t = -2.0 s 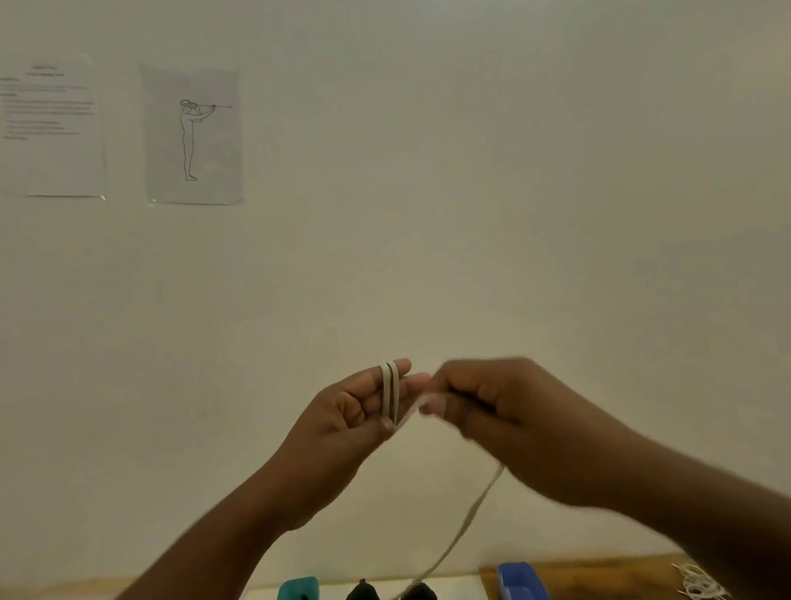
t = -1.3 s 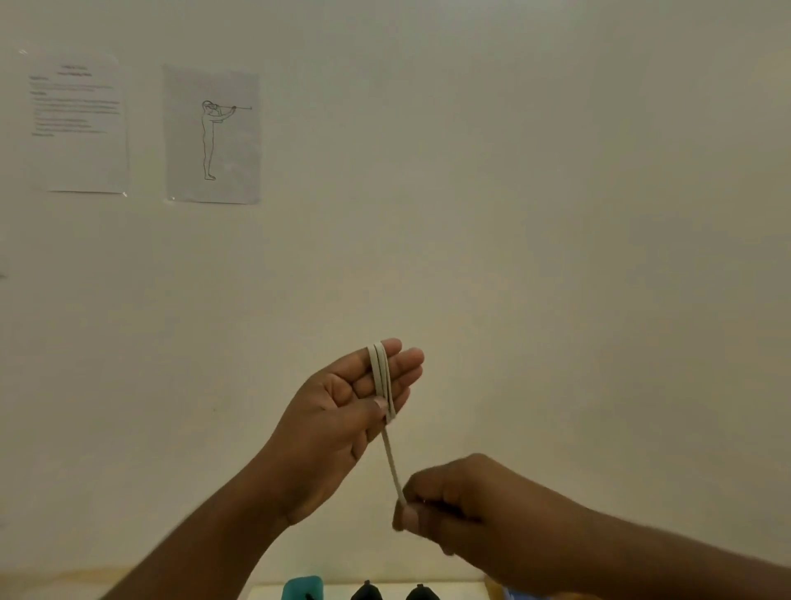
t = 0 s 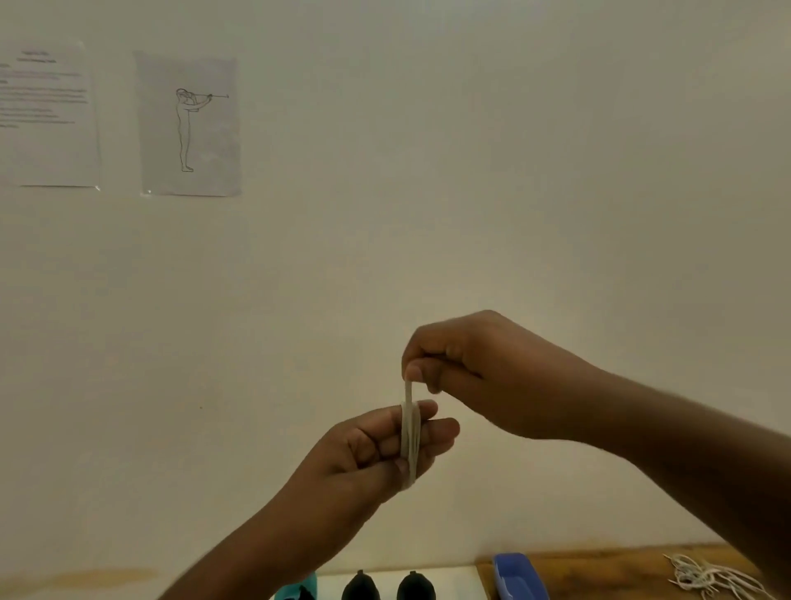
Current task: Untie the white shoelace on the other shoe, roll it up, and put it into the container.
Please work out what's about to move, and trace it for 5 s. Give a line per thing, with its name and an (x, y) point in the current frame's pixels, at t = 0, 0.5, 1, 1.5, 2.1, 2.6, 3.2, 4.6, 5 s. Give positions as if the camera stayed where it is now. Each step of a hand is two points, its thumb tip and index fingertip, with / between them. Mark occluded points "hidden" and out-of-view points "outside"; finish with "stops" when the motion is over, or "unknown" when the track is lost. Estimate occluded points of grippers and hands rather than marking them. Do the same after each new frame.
white shoelace: (410, 433) (372, 413) (388, 419) (376, 433) (375, 446) (399, 450) (407, 465) (534, 523) (529, 560)
left hand: (402, 462)/(434, 416) (372, 419)/(393, 381) (385, 428)/(405, 398) (353, 440)/(390, 404) (354, 455)/(386, 422) (403, 479)/(409, 435) (393, 487)/(412, 448) outside/(401, 544) outside/(439, 585)
right hand: (417, 363)/(413, 381) (397, 468)/(396, 489) (397, 435)/(403, 431) (386, 458)/(386, 433) (394, 461)/(388, 452) (428, 461)/(419, 458) (434, 473)/(426, 474) (550, 521)/(543, 539) (542, 552)/(553, 558)

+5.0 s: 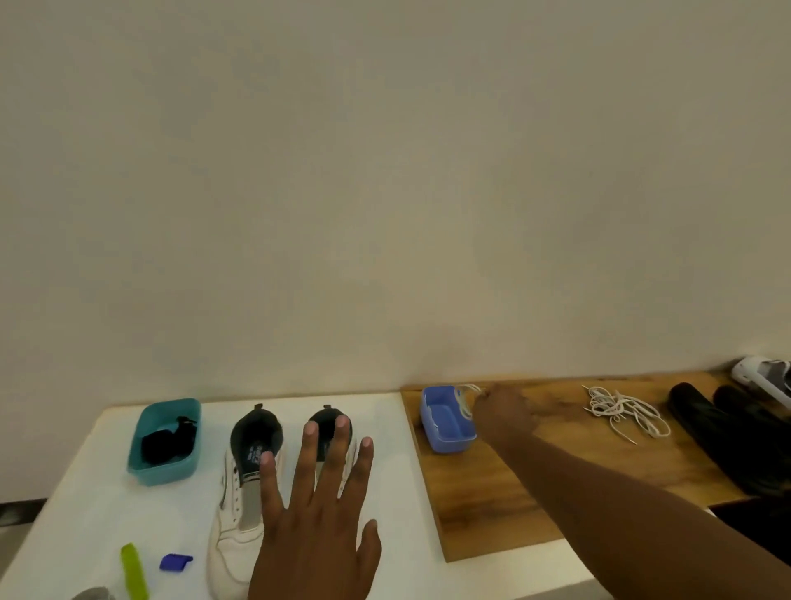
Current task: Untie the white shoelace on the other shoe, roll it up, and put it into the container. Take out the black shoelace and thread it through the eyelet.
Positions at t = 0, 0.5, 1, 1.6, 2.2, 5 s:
white shoelace: (466, 400) (448, 407) (445, 412) (448, 416) stops
left hand: (363, 539)/(357, 448) (376, 509)/(356, 449) (357, 505)/(346, 451) (338, 483)/(311, 419) (76, 451)/(58, 416) unknown
right hand: (486, 396)/(494, 400) (449, 400)/(473, 397) (457, 422)/(468, 407) (385, 402)/(417, 363) (173, 404)/(180, 375) unknown

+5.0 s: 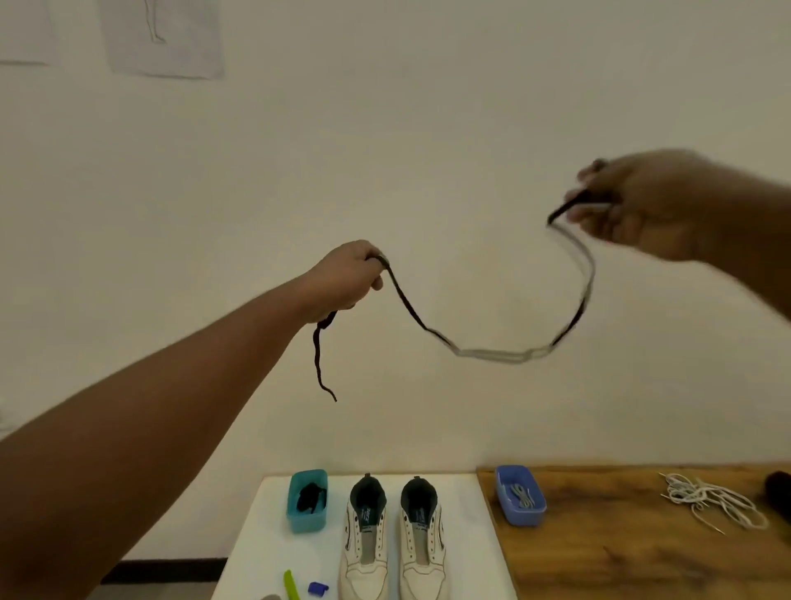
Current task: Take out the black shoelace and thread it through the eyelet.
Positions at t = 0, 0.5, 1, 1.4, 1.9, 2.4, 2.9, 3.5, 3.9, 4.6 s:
black shoelace: hidden (440, 386) (551, 350) (513, 459) outside (477, 584) (472, 582) (477, 590) stops

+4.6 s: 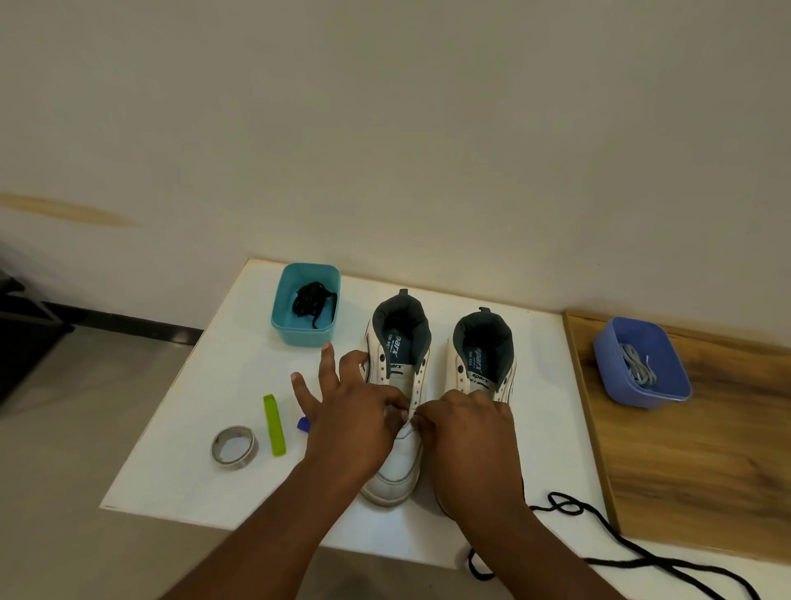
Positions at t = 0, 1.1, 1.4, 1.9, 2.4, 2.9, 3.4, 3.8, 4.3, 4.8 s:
black shoelace: (569, 505) (569, 505) (572, 504) (584, 505) (522, 556) (523, 550) (470, 516) (460, 514) (462, 501) (458, 500)
left hand: (405, 402)/(405, 394) (403, 400)/(412, 396) (408, 405)/(413, 398) (407, 401)/(405, 397) (400, 400)/(408, 401) (390, 389)/(393, 389) (310, 316)/(320, 310) (391, 401)/(390, 394) (342, 313)/(349, 328) (406, 404)/(420, 398)
right hand: (423, 426)/(424, 434) (428, 414)/(416, 415) (430, 414)/(420, 396) (421, 418)/(412, 405) (432, 415)/(419, 419) (431, 409)/(419, 413) (432, 406)/(415, 406) (403, 428)/(413, 402) (421, 424)/(414, 398) (426, 418)/(407, 385)

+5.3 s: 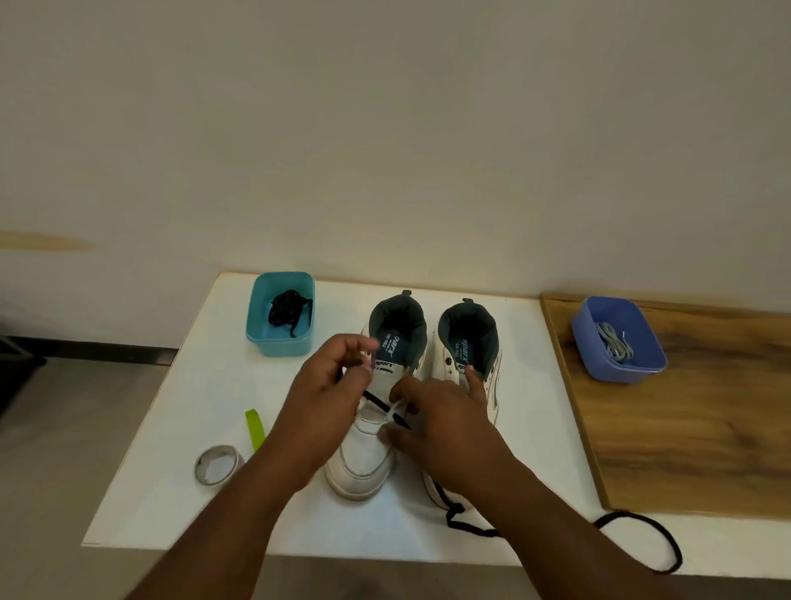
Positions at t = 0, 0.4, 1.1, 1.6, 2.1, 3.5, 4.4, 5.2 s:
black shoelace: (386, 407) (340, 394) (400, 413) (474, 408) (489, 417) (379, 413) (343, 387) (381, 411)
left hand: (359, 361)/(381, 346) (352, 353)/(410, 307) (372, 363)/(388, 326) (365, 357)/(382, 330) (348, 406)/(352, 391) (302, 350)/(314, 354) (272, 311)/(280, 351) (373, 407)/(364, 409)
right hand: (378, 422)/(390, 393) (344, 431)/(352, 366) (374, 390)/(369, 340) (370, 378)/(358, 378) (385, 404)/(390, 409) (358, 427)/(382, 409) (362, 429)/(386, 401) (363, 430)/(382, 401)

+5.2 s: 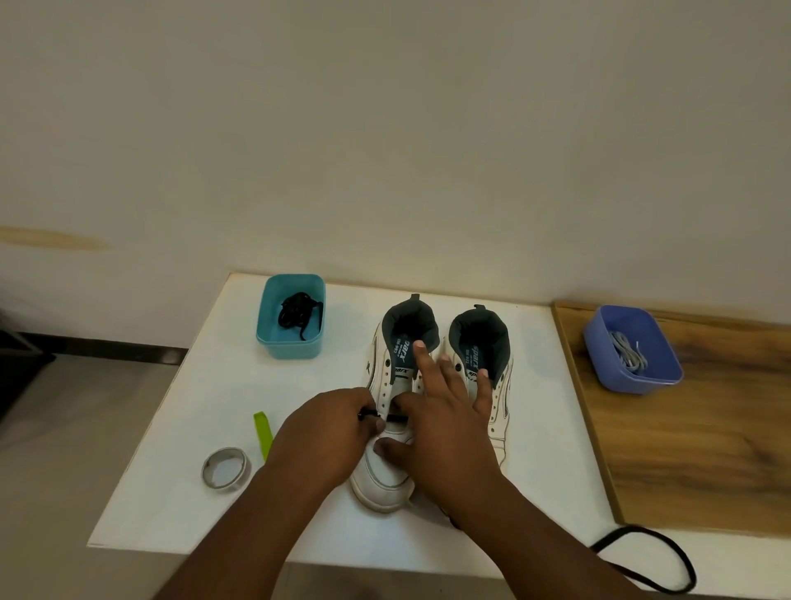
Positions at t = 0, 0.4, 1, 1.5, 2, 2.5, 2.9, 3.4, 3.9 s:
black shoelace: (391, 418) (350, 388) (370, 418) (372, 428) (407, 429) outside hidden hidden hidden
left hand: (382, 414)/(373, 416) (253, 328)/(270, 323) (382, 410)/(368, 425) (362, 368)/(363, 363) (317, 316)/(350, 298) (267, 11)/(346, 31) unknown
right hand: (372, 437)/(391, 408) (377, 435)/(398, 408) (379, 434)/(399, 408) (398, 442)/(429, 372) (497, 414)/(496, 431) outside/(760, 244) unknown

